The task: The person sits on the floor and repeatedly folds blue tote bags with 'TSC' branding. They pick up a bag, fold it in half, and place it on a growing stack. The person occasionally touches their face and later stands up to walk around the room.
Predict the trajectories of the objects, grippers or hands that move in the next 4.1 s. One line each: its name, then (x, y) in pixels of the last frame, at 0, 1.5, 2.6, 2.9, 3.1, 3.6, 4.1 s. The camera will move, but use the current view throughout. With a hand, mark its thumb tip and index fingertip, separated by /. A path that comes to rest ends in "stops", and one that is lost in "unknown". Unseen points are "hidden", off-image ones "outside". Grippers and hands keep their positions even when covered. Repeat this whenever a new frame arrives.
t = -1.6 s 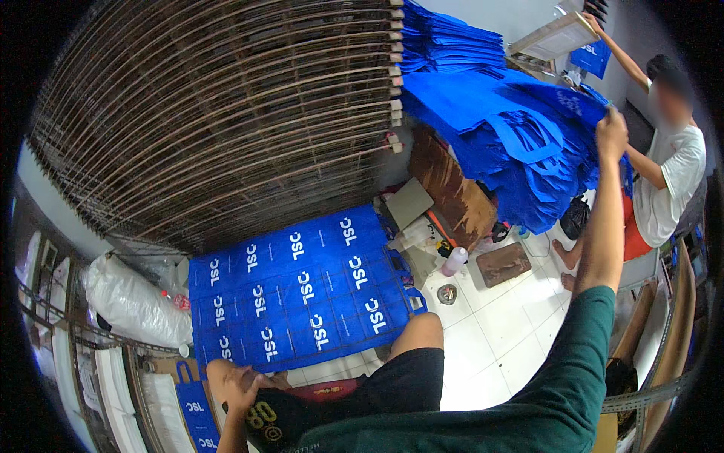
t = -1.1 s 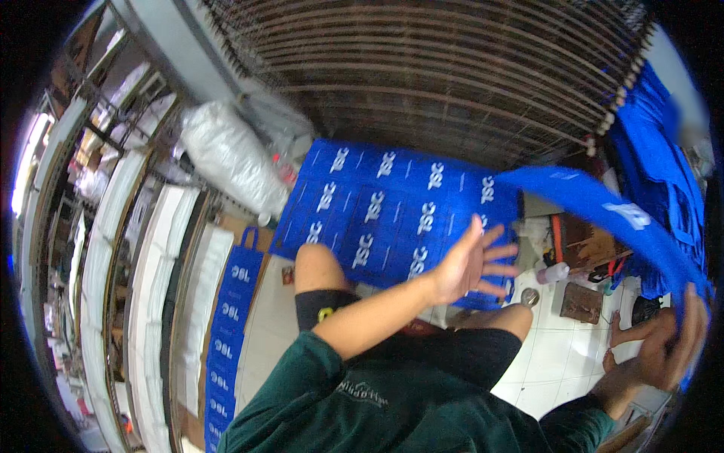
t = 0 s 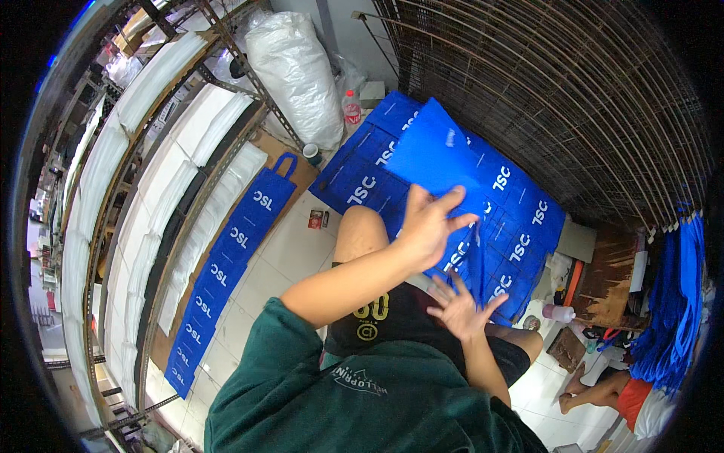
blue tote bag with white logo: (445, 161) (388, 153) stops
left hand: (463, 190)/(451, 171) (354, 167)/(336, 159) (352, 166)/(335, 158) (352, 165)/(335, 158) (353, 165)/(335, 157) (350, 213)/(331, 203) (331, 198)/(300, 191)
right hand: (509, 293)/(452, 272) (446, 194)/(450, 193) (446, 196)/(449, 196) (446, 195)/(449, 197) (447, 196)/(453, 199) (449, 240)/(462, 235) (486, 292)/(491, 284)

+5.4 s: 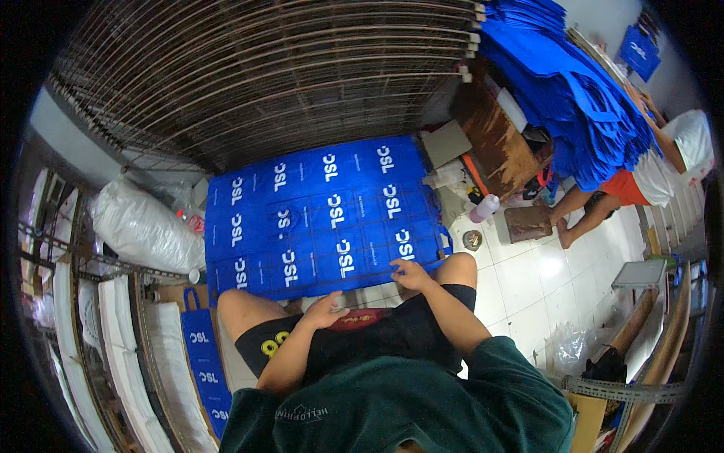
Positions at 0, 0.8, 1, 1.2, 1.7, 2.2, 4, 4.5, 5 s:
blue tote bag with white logo: hidden hidden hidden hidden hidden (635, 73) (367, 186) (282, 229) (261, 202)
left hand: (348, 312)/(338, 293) (348, 314)/(340, 294) (351, 315)/(344, 293) (352, 314)/(345, 293) (350, 313)/(343, 293) (340, 310)/(332, 292) (288, 253)/(349, 250) (223, 217)/(229, 206) (199, 224)/(193, 191)
right hand: (392, 277)/(392, 265) (446, 260)/(455, 248) (450, 259)/(460, 250) (446, 257)/(456, 249) (447, 255)/(457, 247) (536, 183)/(540, 177) (502, 139)/(482, 124) (368, 178)/(352, 177) (432, 247)/(378, 241)

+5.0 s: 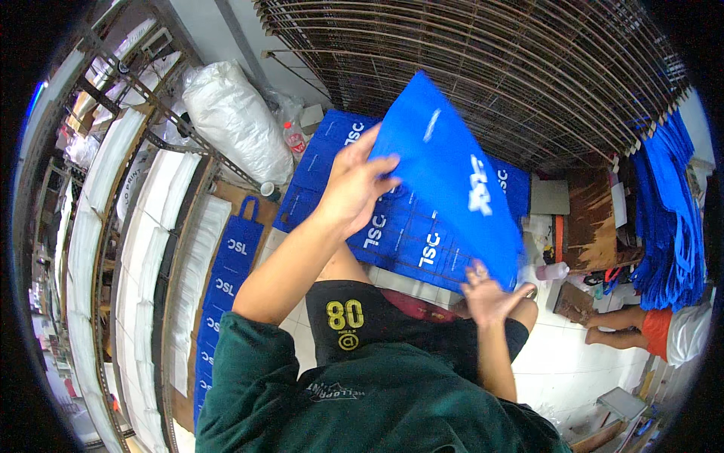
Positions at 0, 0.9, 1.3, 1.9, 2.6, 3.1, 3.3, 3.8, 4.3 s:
blue tote bag with white logo: (464, 181) (390, 180) stops
left hand: (395, 163)/(395, 125) (346, 184)/(344, 169) (346, 195)/(341, 187) (343, 198)/(339, 191) (343, 197)/(338, 190) (339, 194)/(331, 187) (332, 207)/(322, 201) (294, 239)/(286, 233) (419, 299)/(425, 274)
right hand: (537, 288)/(500, 260) (472, 203)/(469, 202) (453, 203)/(455, 205) (457, 214)/(460, 213) (456, 214)/(461, 211) (455, 220)/(461, 219) (452, 236)/(463, 239) (481, 275)/(485, 265) (534, 291)/(537, 290)

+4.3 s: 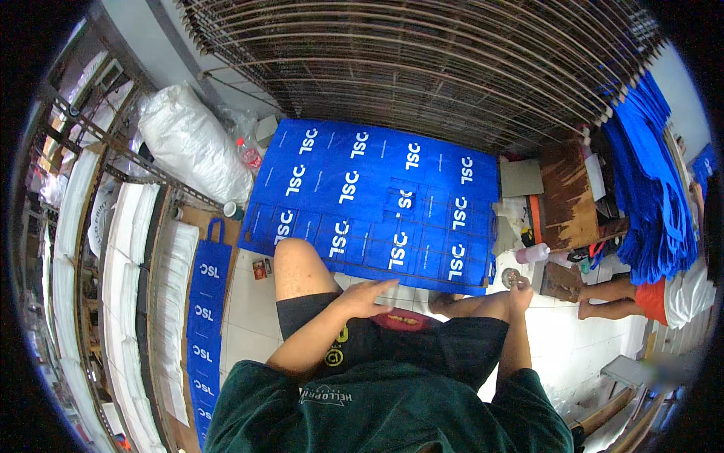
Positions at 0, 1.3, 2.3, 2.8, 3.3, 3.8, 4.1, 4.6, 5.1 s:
left hand: (388, 306)/(392, 279) (369, 284)/(365, 265) (354, 278)/(352, 260) (398, 317)/(400, 290) (410, 317)/(404, 295) (408, 319)/(408, 298) (399, 318)/(408, 301) (400, 319)/(407, 298) (400, 317)/(403, 308)
right hand: (515, 281)/(518, 280) (500, 277)/(503, 278) (491, 297)/(507, 290) (490, 294)/(502, 290) (497, 297)/(510, 294) stops

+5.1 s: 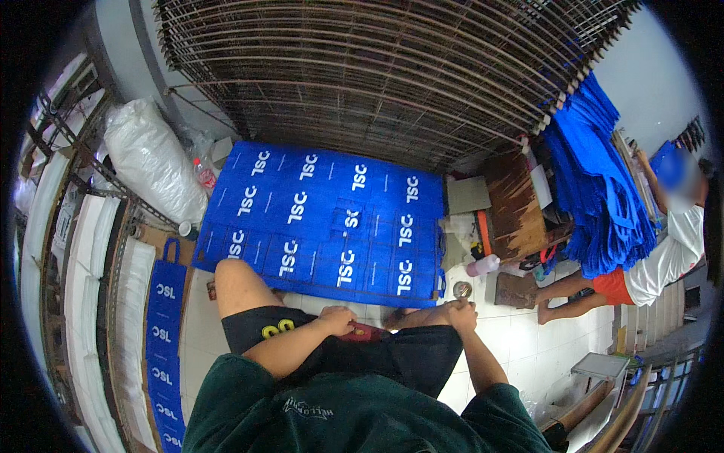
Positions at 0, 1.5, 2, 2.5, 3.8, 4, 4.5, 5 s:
blue tote bag with white logo: hidden hidden hidden (653, 191) (670, 191) (698, 212) (633, 311) (558, 257)
left hand: (350, 331)/(352, 322) (348, 330)/(349, 323) (344, 331)/(346, 321) (346, 322)/(352, 307) (380, 288)/(376, 279) (473, 282)/(475, 284) (492, 322)/(537, 367) (459, 269)/(469, 236)
right hand: (451, 308)/(461, 299) (447, 303)/(455, 298) (442, 302)/(454, 299) (465, 297)/(473, 292) (706, 208)/(695, 190) unknown

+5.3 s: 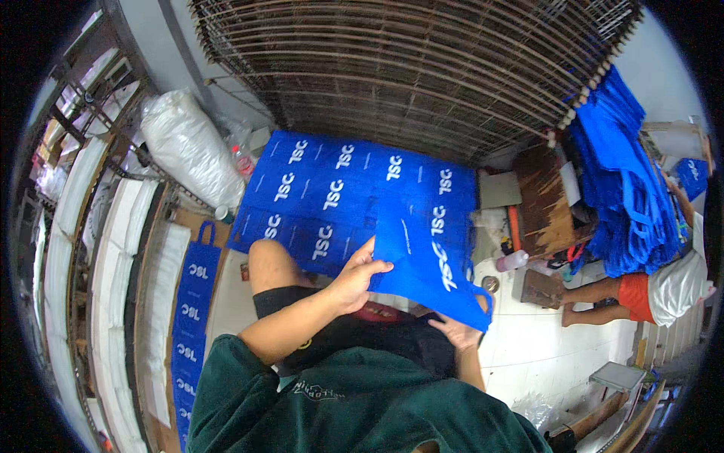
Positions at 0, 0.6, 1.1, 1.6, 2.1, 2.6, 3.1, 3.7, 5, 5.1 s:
blue tote bag with white logo: (436, 268) (386, 252) (393, 192) (387, 206) stops
left hand: (392, 268)/(399, 236) (341, 249)/(344, 232) (348, 207)/(346, 199) (347, 224)/(342, 215) (343, 224)/(339, 217) (343, 226)/(338, 218) (342, 224)/(337, 218) (339, 223)/(335, 216) (395, 309)/(396, 289) (396, 297)/(391, 278)
right hand: (499, 299)/(466, 284) (440, 270)/(434, 259) (438, 216)/(442, 210) (433, 227)/(436, 224) (435, 222)/(434, 224) (441, 228)/(441, 231) (442, 230)/(441, 233) (441, 247)/(443, 251) (472, 295)/(482, 288) (471, 296)/(481, 289)

